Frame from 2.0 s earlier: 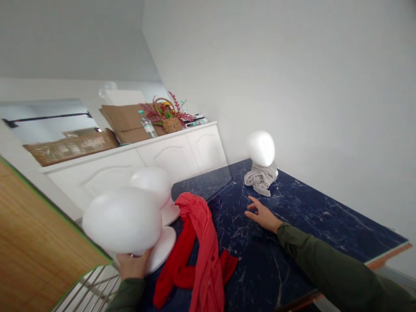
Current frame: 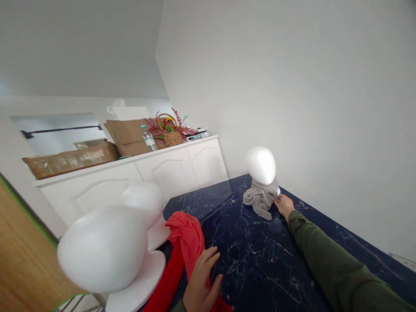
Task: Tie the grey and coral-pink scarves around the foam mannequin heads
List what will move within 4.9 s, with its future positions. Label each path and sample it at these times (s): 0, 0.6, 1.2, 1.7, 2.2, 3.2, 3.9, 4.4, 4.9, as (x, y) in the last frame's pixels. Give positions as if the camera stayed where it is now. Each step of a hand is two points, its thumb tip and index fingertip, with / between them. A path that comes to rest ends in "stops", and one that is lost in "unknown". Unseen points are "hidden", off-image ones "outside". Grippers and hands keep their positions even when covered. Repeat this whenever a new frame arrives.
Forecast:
white foam mannequin head: (262, 171) (253, 169) (242, 176) (213, 199) (247, 201) stops
grey scarf: (261, 198) (255, 195) (238, 204) (198, 249) (241, 263) (274, 243) hidden hidden (199, 276)
left hand: (215, 275)/(218, 257) (211, 273)/(213, 255) (214, 275)/(216, 257) (192, 265)/(193, 254) (180, 253)/(182, 246) (199, 258)/(195, 244) (202, 271)/(206, 263) unknown
right hand: (274, 191)/(274, 190) (270, 188)/(270, 191) (255, 205)/(253, 205) (235, 239)/(230, 239) (269, 224)/(265, 226) (297, 220)/(298, 221) unknown

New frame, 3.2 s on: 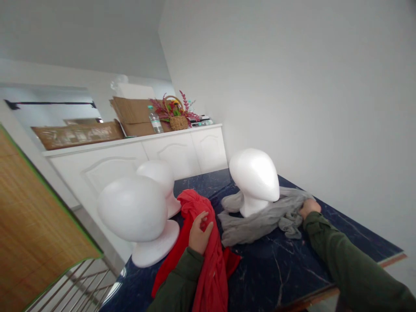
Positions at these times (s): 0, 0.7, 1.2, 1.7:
grey scarf: (272, 218) hidden hidden (211, 235)
left hand: (211, 223)/(207, 213) (220, 228)/(222, 223) unknown

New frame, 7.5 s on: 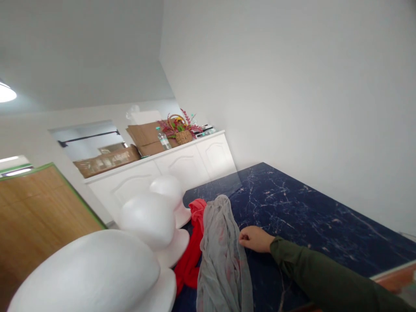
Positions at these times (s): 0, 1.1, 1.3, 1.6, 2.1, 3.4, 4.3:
white foam mannequin head: hidden hidden (211, 205) (240, 186) (246, 187) stops
grey scarf: (222, 256) (222, 256) (222, 256) (222, 256) (224, 247) (226, 254) (239, 272)
right hand: (242, 242)/(241, 244) (238, 244)/(232, 223) (240, 250)/(234, 216) (248, 212)/(253, 193) (253, 211)/(262, 198) (242, 217)/(235, 218) (250, 247)/(241, 260)

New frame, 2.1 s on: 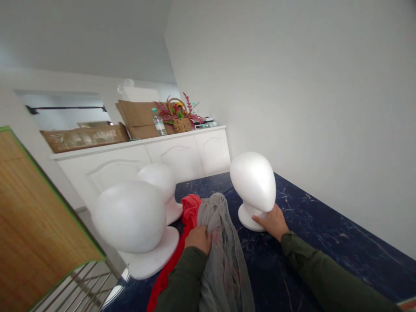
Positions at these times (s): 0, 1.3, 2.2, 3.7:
grey scarf: (221, 254) (230, 266) (246, 293) (251, 301)
right hand: (256, 216)/(266, 202) (247, 222)/(236, 221) (256, 259)/(246, 274) (248, 292)/(246, 239)

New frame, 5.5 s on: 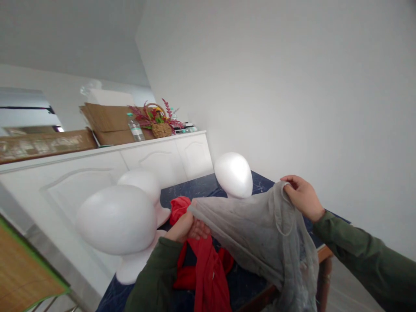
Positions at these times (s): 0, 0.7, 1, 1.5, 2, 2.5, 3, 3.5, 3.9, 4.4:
grey scarf: (270, 234) (248, 241) (247, 236) (227, 249) (242, 246) (240, 242) (235, 244) (227, 258) (202, 244) (223, 227)
left hand: (197, 204)/(202, 213) (184, 191)/(202, 191) (187, 193)/(206, 198) (197, 190)/(218, 194) (231, 215)/(239, 218) (212, 212)/(217, 213) (203, 201)/(207, 201) (225, 230)/(228, 206) (195, 189)/(200, 184) (155, 189)/(174, 176)
right hand: (285, 185)/(281, 182) (259, 183)/(256, 185) (266, 186)/(263, 190) (230, 231)/(221, 230) (237, 198)/(227, 199) (243, 216)/(229, 202) (240, 194)/(238, 196) (216, 208)/(212, 210) (220, 280)/(201, 274) (281, 273)/(262, 281)

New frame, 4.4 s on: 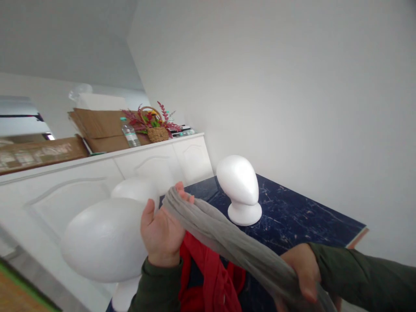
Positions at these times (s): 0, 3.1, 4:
grey scarf: (237, 247) (243, 223) (245, 226)
left hand: (153, 204)/(175, 187) (242, 231)/(234, 216) (229, 221)/(225, 215)
right hand: (316, 306)/outside (238, 236)/(244, 238) (254, 218)/(249, 220)

